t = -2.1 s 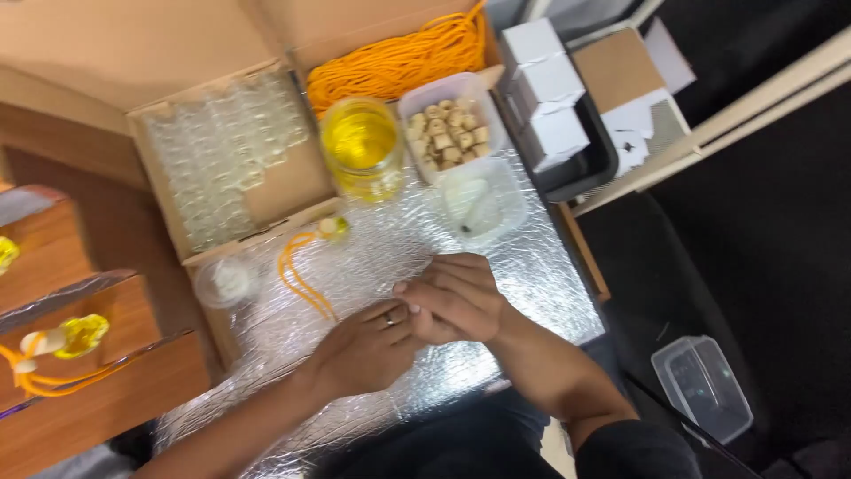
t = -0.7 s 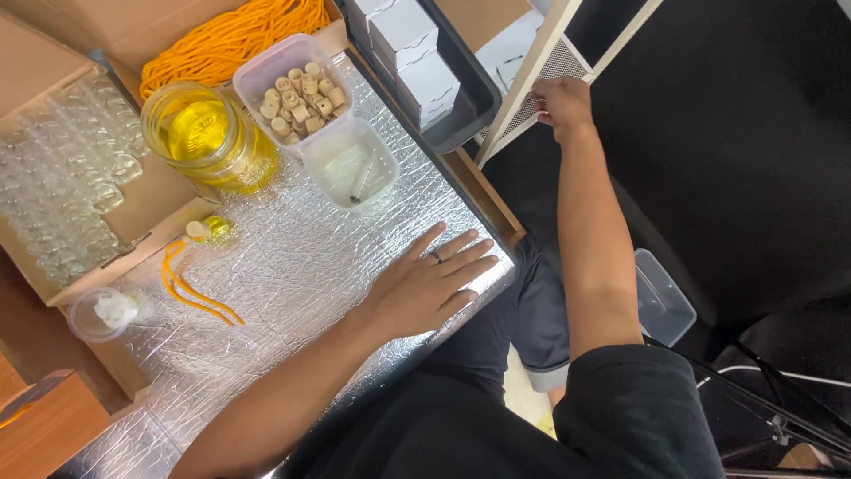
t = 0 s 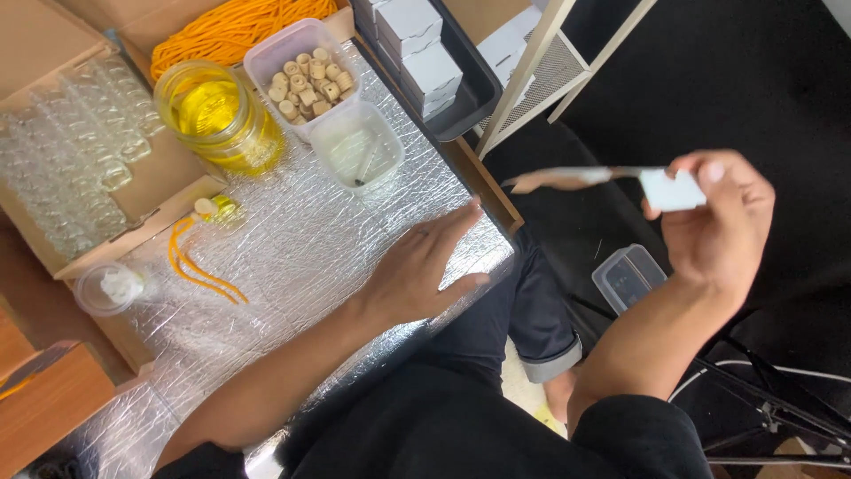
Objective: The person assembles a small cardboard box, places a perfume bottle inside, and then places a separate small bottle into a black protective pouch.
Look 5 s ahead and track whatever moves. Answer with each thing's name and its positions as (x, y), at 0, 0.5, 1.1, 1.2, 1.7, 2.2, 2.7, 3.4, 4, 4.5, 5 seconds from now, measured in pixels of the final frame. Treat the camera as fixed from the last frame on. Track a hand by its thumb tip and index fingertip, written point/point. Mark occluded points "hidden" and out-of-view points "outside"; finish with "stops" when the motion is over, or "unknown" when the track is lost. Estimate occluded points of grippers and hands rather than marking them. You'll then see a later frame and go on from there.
small folding cardboard box: (612, 181) (334, 295) (271, 319) (266, 324) (255, 321) (255, 311) (253, 308) (245, 307) (258, 311) (254, 313) (251, 314)
left hand: (486, 280)/(481, 214) (290, 326)/(295, 322) (250, 334)/(245, 352) (245, 334)/(242, 347) (250, 362)/(239, 358) (258, 324)/(231, 319) (245, 323)/(213, 269) (234, 321)/(210, 272) (239, 326)/(212, 283) (237, 323)/(207, 273) (237, 324)/(224, 288)
right hand: (707, 169)/(685, 180) (438, 216)/(427, 207) (298, 305)/(290, 290) (292, 302)/(285, 294) (293, 329)/(261, 298) (269, 324)/(255, 288) (275, 311)/(256, 259) (265, 308)/(235, 257) (279, 307)/(263, 256) (272, 304)/(248, 255) (272, 300)/(241, 272)

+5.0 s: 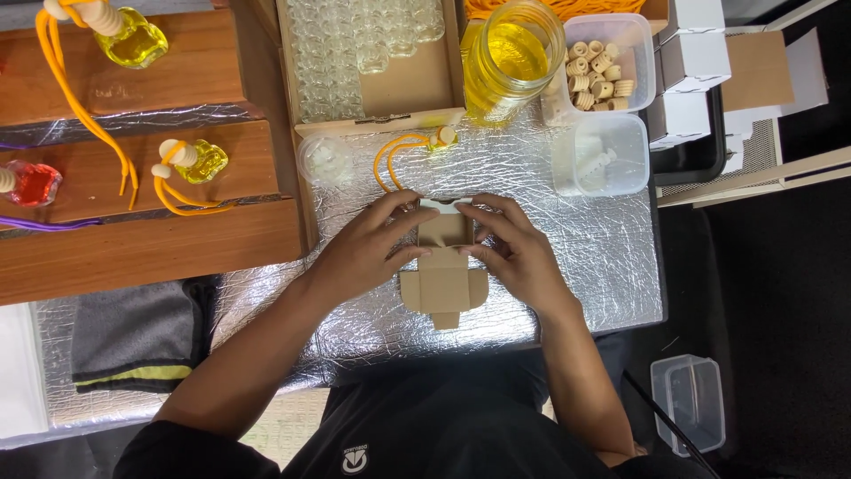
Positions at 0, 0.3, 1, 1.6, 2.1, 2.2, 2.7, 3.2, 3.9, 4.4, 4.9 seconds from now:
small folding cardboard box: (444, 250) (445, 252) (444, 255) (440, 252) (448, 256) (448, 258) (442, 249) (445, 241) (468, 260) (474, 240) (472, 237)
left hand: (424, 250)/(434, 214) (425, 250)/(439, 214) (429, 250)/(436, 211) (421, 251)/(425, 197) (423, 260)/(412, 237) (429, 270)/(411, 247) (428, 276)/(409, 250) (428, 282)/(405, 253) (430, 299)/(447, 247) (434, 288)/(447, 244) (429, 286)/(440, 243)
right hand: (466, 247)/(460, 209) (464, 246)/(453, 210) (461, 254)/(442, 232) (451, 251)/(447, 214) (456, 254)/(449, 215) (458, 255)/(450, 222) (463, 269)/(430, 241) (438, 280)/(435, 251) (465, 321)/(484, 255) (476, 302)/(494, 254) (473, 298)/(538, 211)

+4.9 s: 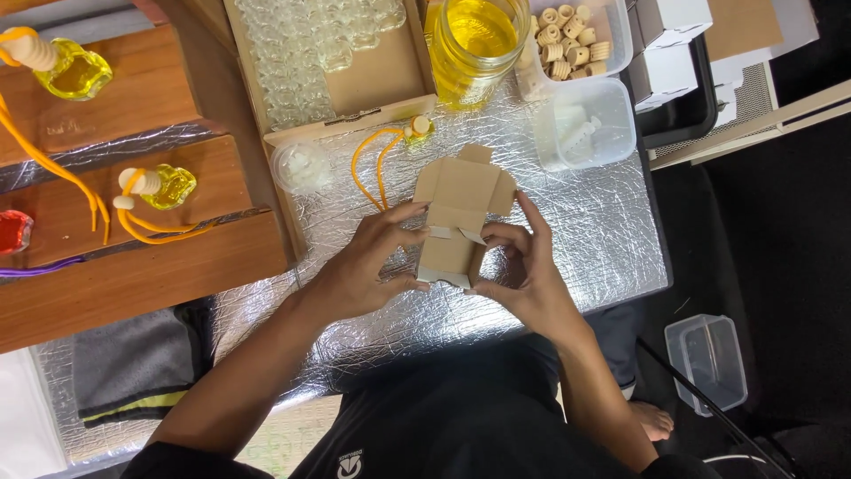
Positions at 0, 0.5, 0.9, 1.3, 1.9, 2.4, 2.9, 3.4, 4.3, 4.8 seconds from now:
small folding cardboard box: (457, 229) (450, 268) (448, 254) (442, 247) (441, 244) (424, 229) (386, 207) (397, 208) (407, 206) (417, 199)
small yellow perfume bottle with orange cord: (418, 130) (418, 130) (418, 130) (418, 130) (418, 130) (418, 130) (415, 138) (457, 249) (424, 209) (424, 212)
left hand: (420, 283)/(426, 239) (429, 300)/(425, 253) (425, 284)/(410, 218) (418, 275)/(425, 211) (417, 277)/(423, 207) (408, 265)/(394, 202) (385, 252)/(338, 193) (386, 248)/(349, 192) (406, 238)/(387, 214) (408, 243)/(421, 199)
right hand: (467, 290)/(521, 193) (469, 310)/(490, 212) (470, 287)/(471, 226) (464, 281)/(460, 218) (461, 281)/(462, 218) (491, 201)/(478, 180) (427, 162)/(402, 132) (458, 263)/(448, 253) (417, 213)/(409, 191) (424, 213)/(434, 187)

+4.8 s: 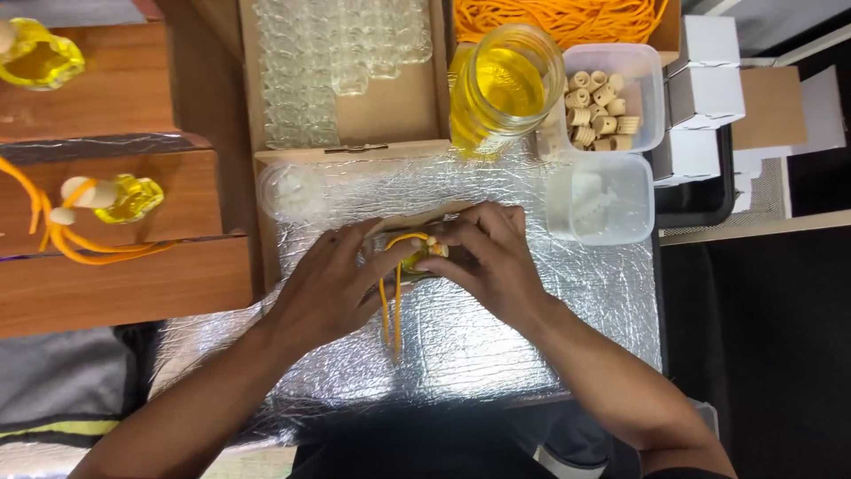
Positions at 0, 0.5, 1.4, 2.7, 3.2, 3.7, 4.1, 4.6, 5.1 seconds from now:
small yellow perfume bottle with orange cord: (420, 255) (419, 245) (415, 233) (410, 237) stops
left hand: (397, 289)/(419, 247) (383, 279)/(404, 242) (392, 265)/(401, 224) (397, 271)/(401, 227) (394, 274)/(396, 241) (398, 271)/(385, 241) (395, 272)/(392, 239) (396, 273)/(393, 244) (395, 274)/(398, 253)
right hand: (420, 263)/(436, 237) (459, 229)/(454, 234) (456, 234)/(443, 248) (424, 262)/(418, 259) (419, 274)/(411, 264) (420, 272)/(409, 258) (408, 263)/(399, 258) (407, 261)/(400, 256) (412, 262)/(414, 267)

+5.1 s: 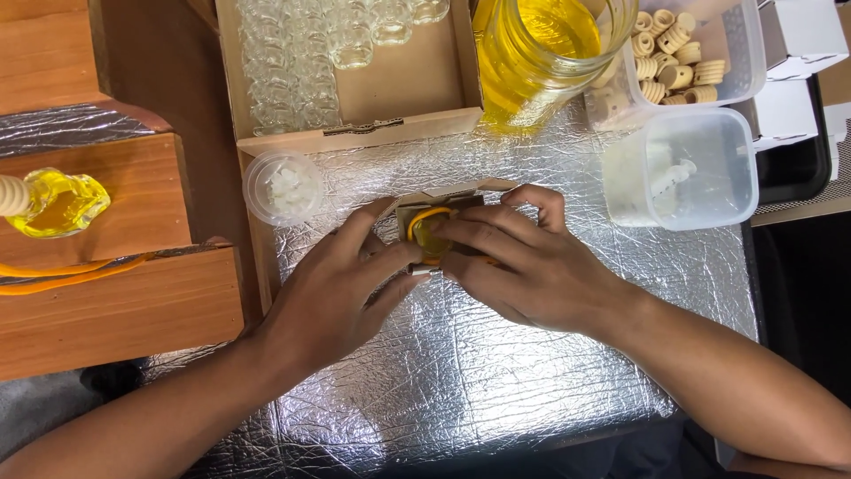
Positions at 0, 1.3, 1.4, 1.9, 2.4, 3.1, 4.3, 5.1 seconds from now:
left hand: (421, 279)/(422, 253) (420, 283)/(421, 246) (422, 283)/(426, 247) (421, 281)/(420, 255) (417, 280)/(427, 249) (415, 280)/(421, 252) (415, 280)/(419, 255) (419, 279)/(382, 277)
right hand: (442, 262)/(445, 268) (465, 282)/(462, 266) (467, 286)/(469, 260) (462, 276)/(462, 244) (474, 281)/(461, 255) (481, 277)/(466, 252) (475, 261)/(474, 238) (446, 288)/(446, 274)

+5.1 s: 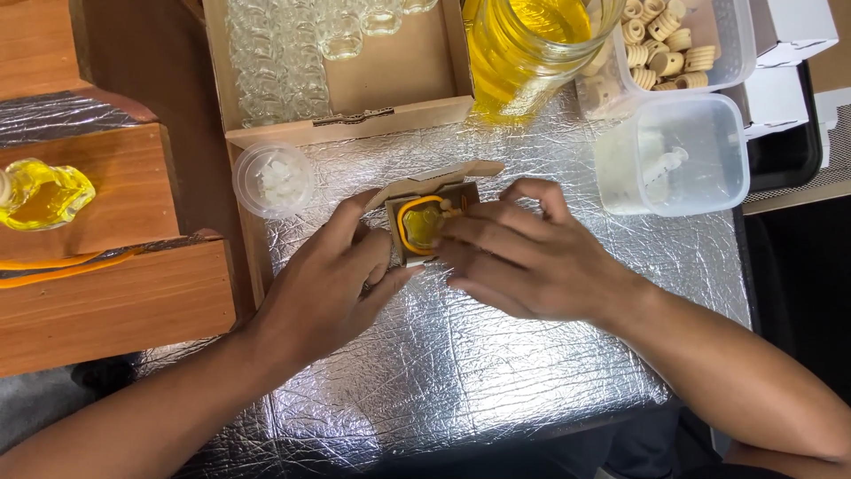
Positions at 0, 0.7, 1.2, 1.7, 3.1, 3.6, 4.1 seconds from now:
small yellow perfume bottle with orange cord: (425, 225) (424, 219) (421, 215) (421, 217) (421, 218) (420, 221) (401, 241)
left hand: (413, 269)/(376, 269) (402, 262)/(386, 248) (394, 262)/(366, 219) (392, 264)/(360, 217) (395, 259)/(375, 196) (396, 261)/(377, 196) (393, 263)/(386, 211)
right hand: (440, 278)/(440, 263) (479, 229)/(502, 202) (471, 223)/(482, 207) (469, 223)/(497, 208) (478, 223)/(474, 212) (480, 221)/(470, 206) (475, 224)/(458, 217)

